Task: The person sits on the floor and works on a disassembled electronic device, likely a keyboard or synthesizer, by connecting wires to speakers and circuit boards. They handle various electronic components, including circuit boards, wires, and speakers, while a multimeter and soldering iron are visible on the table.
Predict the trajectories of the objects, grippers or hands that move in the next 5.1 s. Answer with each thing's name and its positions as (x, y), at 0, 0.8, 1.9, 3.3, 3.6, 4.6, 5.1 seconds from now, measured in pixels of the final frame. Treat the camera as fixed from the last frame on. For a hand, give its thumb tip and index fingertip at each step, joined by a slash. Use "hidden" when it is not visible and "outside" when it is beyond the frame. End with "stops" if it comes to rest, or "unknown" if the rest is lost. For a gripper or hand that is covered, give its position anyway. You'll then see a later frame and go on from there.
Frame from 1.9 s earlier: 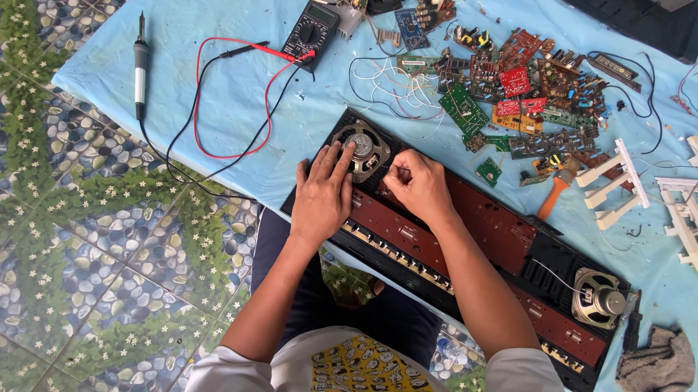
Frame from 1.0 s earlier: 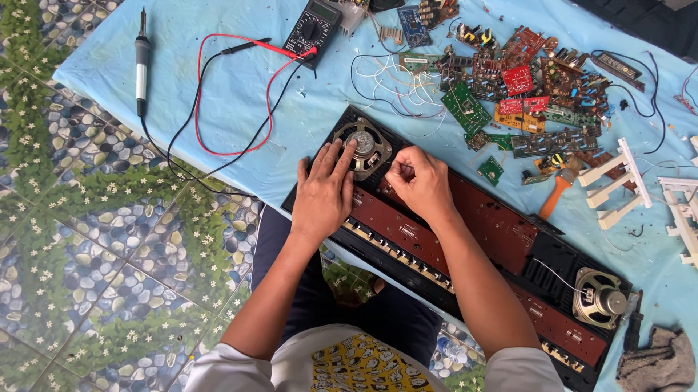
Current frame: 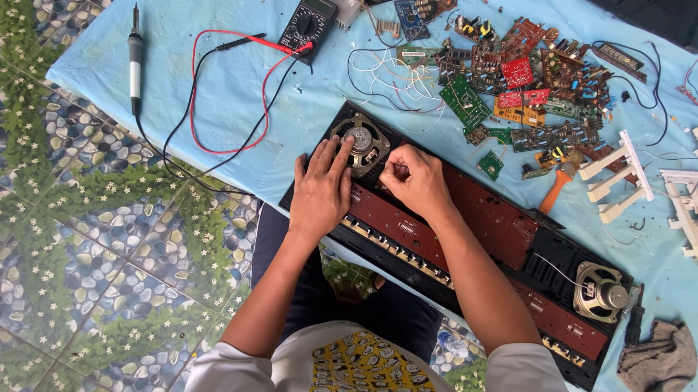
right hand: (389, 166)/(391, 166) (391, 164)/(392, 165) (391, 163)/(392, 164) (384, 159)/(385, 154) (379, 159)/(380, 155) (374, 154)/(374, 150) (372, 155)/(372, 151)

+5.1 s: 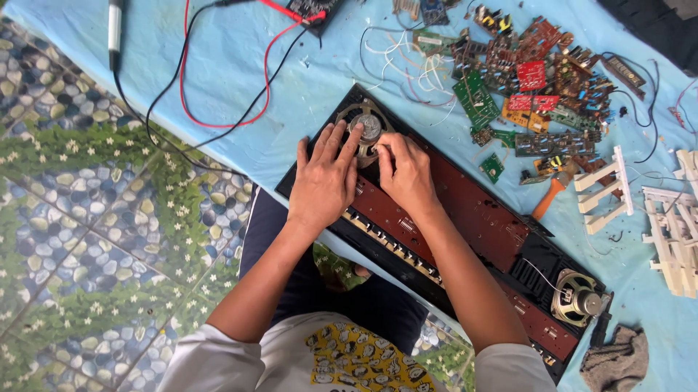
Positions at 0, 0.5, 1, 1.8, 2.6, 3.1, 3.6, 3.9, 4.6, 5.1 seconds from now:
short thin black wire: (375, 146) (376, 142) (381, 141) (394, 137) (400, 140) (426, 119) (401, 126) stops
left hand: (351, 157)/(361, 120) (352, 158)/(361, 122) (348, 157)/(356, 122) (367, 164)/(383, 138) (365, 161)/(374, 141) (363, 161)/(372, 142) stops
right hand: (379, 147)/(379, 142) (378, 153)/(380, 143) (380, 158)/(385, 140) (394, 152)/(390, 139) (396, 154)/(392, 146) (414, 134)/(416, 129) (389, 148)/(386, 142) (388, 143)/(386, 138) (389, 142)/(389, 136) (387, 146)/(388, 143)

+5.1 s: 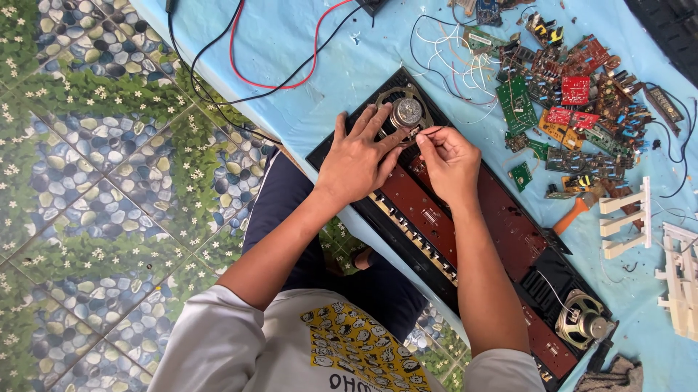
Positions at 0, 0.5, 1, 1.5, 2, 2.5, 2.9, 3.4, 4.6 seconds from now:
short thin black wire: (430, 131) (417, 134) (397, 141) (398, 123) (542, 143) (670, 162) outside stops
long thin black wire: hidden hidden outside outside outside outside outside (690, 212) (677, 188)
left hand: (398, 148)/(405, 131) (399, 150)/(406, 131) (404, 150)/(421, 138) (396, 146)/(408, 133) (370, 145)/(386, 138) (378, 146)/(387, 137) (385, 144)/(396, 134) (371, 144)/(380, 135) (379, 139)/(388, 129)
right hand: (421, 140)/(422, 138) (413, 140)/(416, 136) (406, 154)/(407, 154) (422, 139)/(419, 136) (473, 116)/(468, 106) (624, 217)/(612, 216) outside (685, 224)/outside (669, 208)/(678, 200)

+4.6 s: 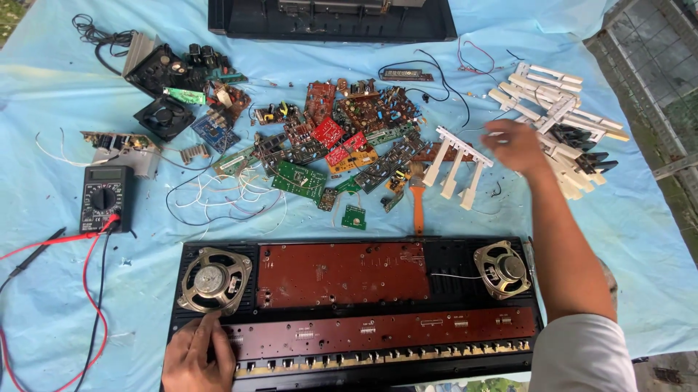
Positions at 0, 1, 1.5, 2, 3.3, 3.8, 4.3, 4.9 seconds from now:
long thin black wire: (471, 131) (391, 148) (367, 243) outside outside (224, 306) (224, 292) (196, 329)
left hand: (215, 328)/(214, 314) (207, 333)/(204, 317) (212, 351)/(196, 336) (305, 391)/(304, 379) outside/(236, 374) (144, 339)/(122, 326) (177, 329)/(170, 300) (203, 333)/(202, 324)
right hand: (485, 141)/(486, 130) (425, 156)/(422, 151) (415, 223)/(413, 226) (381, 318)/(375, 318) (259, 375)/(250, 372) (249, 287)/(242, 284) (237, 284)/(236, 280) (227, 299)/(222, 298)

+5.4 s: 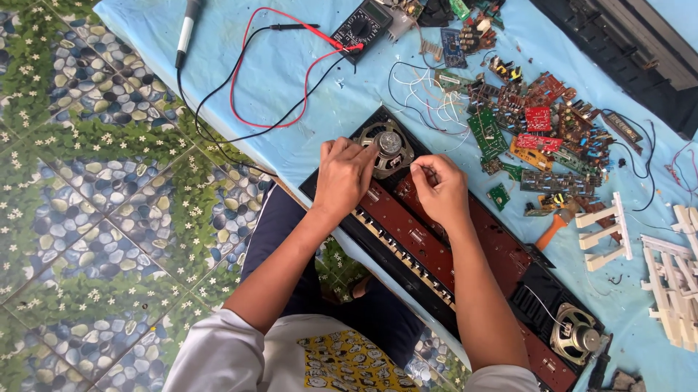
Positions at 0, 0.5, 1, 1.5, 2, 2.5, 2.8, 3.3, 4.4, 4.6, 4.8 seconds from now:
long thin black wire: (421, 167) (419, 167) (416, 167) (411, 169) (411, 170) (408, 173) (407, 171) (398, 164) (396, 162) (396, 160) (395, 156)
left hand: (377, 152)/(379, 149) (368, 159)/(380, 139) (367, 158)/(381, 139) (367, 159)/(382, 137) (367, 159)/(382, 139) (367, 160)/(384, 138) (369, 160)/(384, 140) (368, 159)/(382, 138) stops
right hand: (414, 168)/(414, 167) (414, 166)/(412, 165) (411, 164)/(410, 164) (405, 167)/(407, 164) (405, 167)/(403, 164) (405, 169)/(403, 168) (403, 168)/(401, 164) (402, 163)/(400, 166) (400, 165)/(398, 159) (400, 162)/(401, 157) (397, 160)/(398, 158)

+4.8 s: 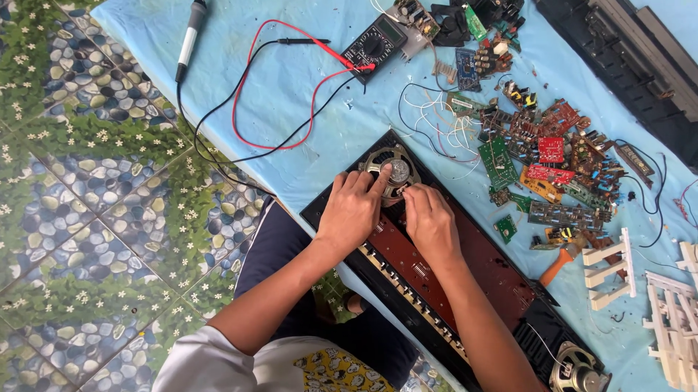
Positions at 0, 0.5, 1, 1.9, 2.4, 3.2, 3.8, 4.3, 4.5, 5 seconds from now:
long thin black wire: (404, 188) hidden hidden (399, 190) hidden hidden (425, 215) (443, 223) (456, 210) (472, 221)
left hand: (376, 188)/(390, 166) (375, 187)/(388, 163) (377, 190)/(388, 163) (371, 191)/(385, 168) (372, 192)/(383, 162) (377, 192)/(385, 165) (373, 199)/(392, 179) (380, 196)/(389, 185) (381, 198)/(388, 189) (388, 209)/(386, 203)
right hand: (405, 193)/(406, 190) (402, 188)/(404, 186) (400, 189)/(401, 186) (404, 195)/(404, 186) (407, 195)/(408, 191) (410, 198)/(409, 187) (439, 253)/(439, 239) (478, 260)/(477, 249) (486, 250)/(489, 240) (551, 248)/(550, 242)

